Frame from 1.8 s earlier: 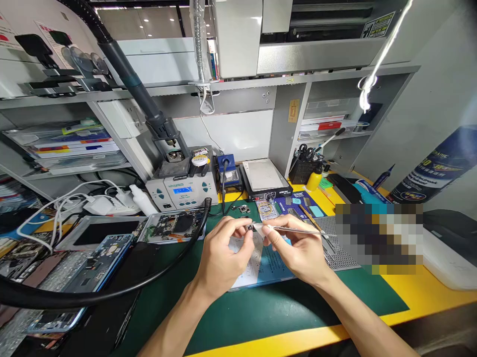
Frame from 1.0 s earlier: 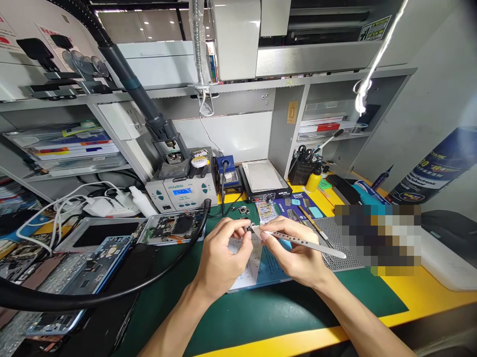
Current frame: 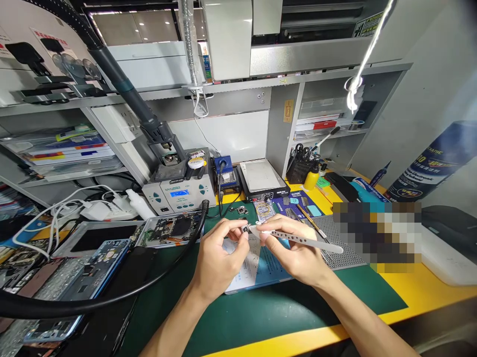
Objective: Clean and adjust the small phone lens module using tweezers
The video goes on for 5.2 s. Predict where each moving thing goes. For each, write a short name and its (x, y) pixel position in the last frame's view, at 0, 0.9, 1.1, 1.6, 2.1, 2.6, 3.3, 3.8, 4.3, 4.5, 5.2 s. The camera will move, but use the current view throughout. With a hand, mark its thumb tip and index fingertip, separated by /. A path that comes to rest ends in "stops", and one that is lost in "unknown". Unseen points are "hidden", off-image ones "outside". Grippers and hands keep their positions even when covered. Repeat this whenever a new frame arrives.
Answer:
perforated metal tweezers: (300, 239) (297, 232) (296, 220) (294, 230) (296, 229) (299, 222) (295, 232) (301, 223) (294, 228) (286, 230) (301, 219)
small white cleaning cloth: (255, 231) (254, 229) (261, 223) (253, 230) (255, 229) (263, 228) (254, 232) (263, 229) (255, 230) (255, 230) (266, 227)
right hand: (263, 234)/(256, 234) (261, 229)/(256, 227) (269, 221)/(265, 219) (259, 229)/(255, 227) (260, 228)/(259, 227) (271, 223)/(269, 224) (259, 230)/(254, 230) (268, 224)/(264, 224) (259, 225)/(255, 226) (258, 226)/(254, 228) (270, 220)/(265, 221)

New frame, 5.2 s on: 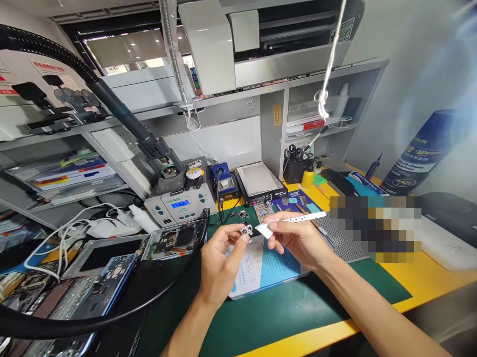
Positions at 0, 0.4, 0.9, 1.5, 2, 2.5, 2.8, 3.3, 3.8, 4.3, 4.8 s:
small dual-lens phone camera module: (247, 231) (248, 232) (248, 235) (246, 230) (245, 227) (248, 232) (249, 232) (249, 231) (247, 231) (251, 244) (252, 249)
perforated metal tweezers: (297, 219) (295, 222) (291, 232) (292, 232) (298, 220) (291, 229) (291, 237) (292, 236) (296, 217) (297, 218) (285, 222)
small white cleaning cloth: (264, 230) (259, 233) (256, 236) (255, 231) (260, 226) (254, 234) (256, 234) (256, 234) (264, 226) (268, 222) (265, 225)
left hand: (247, 236)/(246, 229) (249, 238)/(247, 230) (246, 240)/(249, 233) (246, 234)/(245, 228) (244, 233)/(243, 226) (246, 238)/(247, 231) (248, 238)/(250, 231) (247, 237)/(250, 230) (246, 235)/(245, 229) (248, 246)/(252, 244) (246, 241)/(246, 227)
right hand: (267, 223)/(263, 224) (265, 228)/(260, 227) (257, 232)/(255, 235) (260, 229)/(254, 228) (266, 223)/(263, 222) (258, 230)/(255, 232) (259, 233)/(253, 235) (258, 233)/(254, 237) (268, 220)/(264, 220) (270, 215)/(268, 216) (267, 214)/(262, 223)

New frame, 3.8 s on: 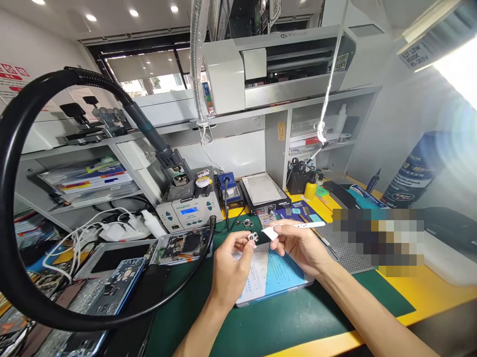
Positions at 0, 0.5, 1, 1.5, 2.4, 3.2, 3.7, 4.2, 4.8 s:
small dual-lens phone camera module: (253, 238) (256, 252) (257, 257) stops
perforated metal tweezers: (300, 226) (301, 233) (275, 245) (239, 262) (242, 242) (258, 236) (254, 254) (250, 301) (247, 318)
small white cleaning cloth: (270, 233) (273, 230) (271, 233) (254, 236) (236, 232) (236, 228) (235, 229) (237, 232) (242, 234)
left hand: (252, 242)/(251, 236) (253, 253)/(257, 251) (252, 248)/(252, 234) (249, 239)/(252, 253) (234, 232)/(236, 247) (231, 229)/(236, 237) (229, 231)/(235, 236) (230, 230)/(235, 244) (234, 232)/(242, 239)
right hand: (273, 228)/(270, 228) (275, 223)/(272, 225) (272, 223)/(268, 231) (268, 224)/(263, 232) (278, 217)/(275, 214) (285, 217)/(284, 216) (281, 233)/(279, 226) (291, 278)/(275, 268) (280, 292)/(272, 267)

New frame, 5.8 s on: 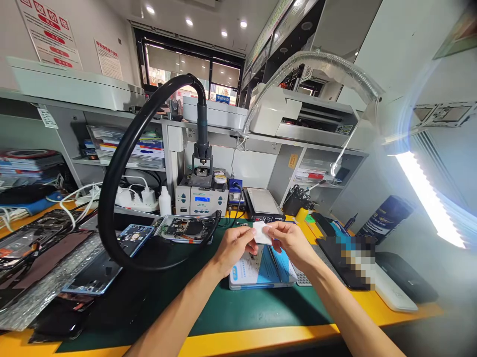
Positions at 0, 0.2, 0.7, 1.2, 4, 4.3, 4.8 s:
small white cleaning cloth: (262, 233) (271, 214) (266, 217) (266, 231) stops
left hand: (259, 230)/(262, 239) (247, 221)/(249, 224) (236, 218)/(234, 219) (236, 217)/(236, 219) (232, 234)/(231, 247) (232, 235)/(233, 244) (238, 232)/(236, 247)
right hand: (265, 227)/(265, 234) (272, 212)/(273, 218) (266, 211)/(267, 218) (276, 218)/(277, 220) (346, 284)/(356, 309) stops

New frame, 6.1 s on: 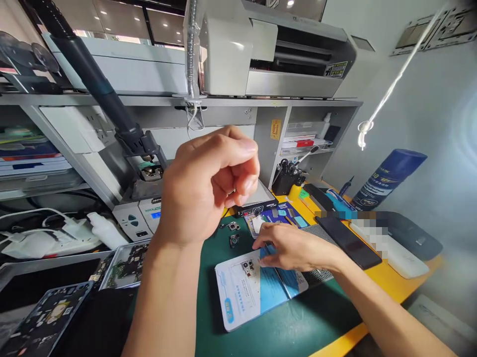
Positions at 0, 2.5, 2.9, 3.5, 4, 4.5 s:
small dual-lens phone camera module: (247, 268) (238, 171) (236, 168) (225, 138) (243, 128) (248, 148)
small white cleaning cloth: (259, 223) (259, 223) (259, 223) (259, 223) (258, 225) (267, 208)
right hand: (263, 262)/(254, 253) (285, 147)/(273, 161) (280, 141)/(265, 159) (260, 194)/(256, 199) (269, 237)/(262, 234) (276, 200)/(277, 204)

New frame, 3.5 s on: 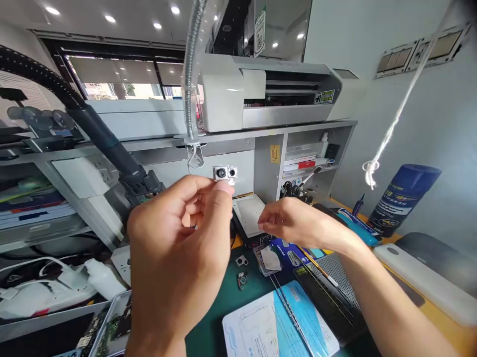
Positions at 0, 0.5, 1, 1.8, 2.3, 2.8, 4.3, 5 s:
small dual-lens phone camera module: (225, 174) (238, 166) (248, 181) (276, 214) (269, 197) (268, 198) (279, 214) (281, 217)
small white cleaning cloth: (271, 259) (268, 259) (276, 241) (294, 226) (287, 223) (293, 238) (289, 235) (292, 240)
left hand: (230, 185)/(235, 206) (231, 186)/(240, 211) (249, 189)/(252, 214) (288, 216)/(289, 232) (286, 200)/(291, 212) (279, 202)/(281, 210) (292, 219)/(291, 239) (297, 222)/(302, 235)
right hand: (266, 229)/(263, 234) (282, 274)/(274, 271) (284, 234)/(286, 238) (310, 217)/(304, 223) (298, 231)/(292, 219) (305, 226)/(300, 237) (304, 230)/(292, 214) (296, 226)/(286, 221)

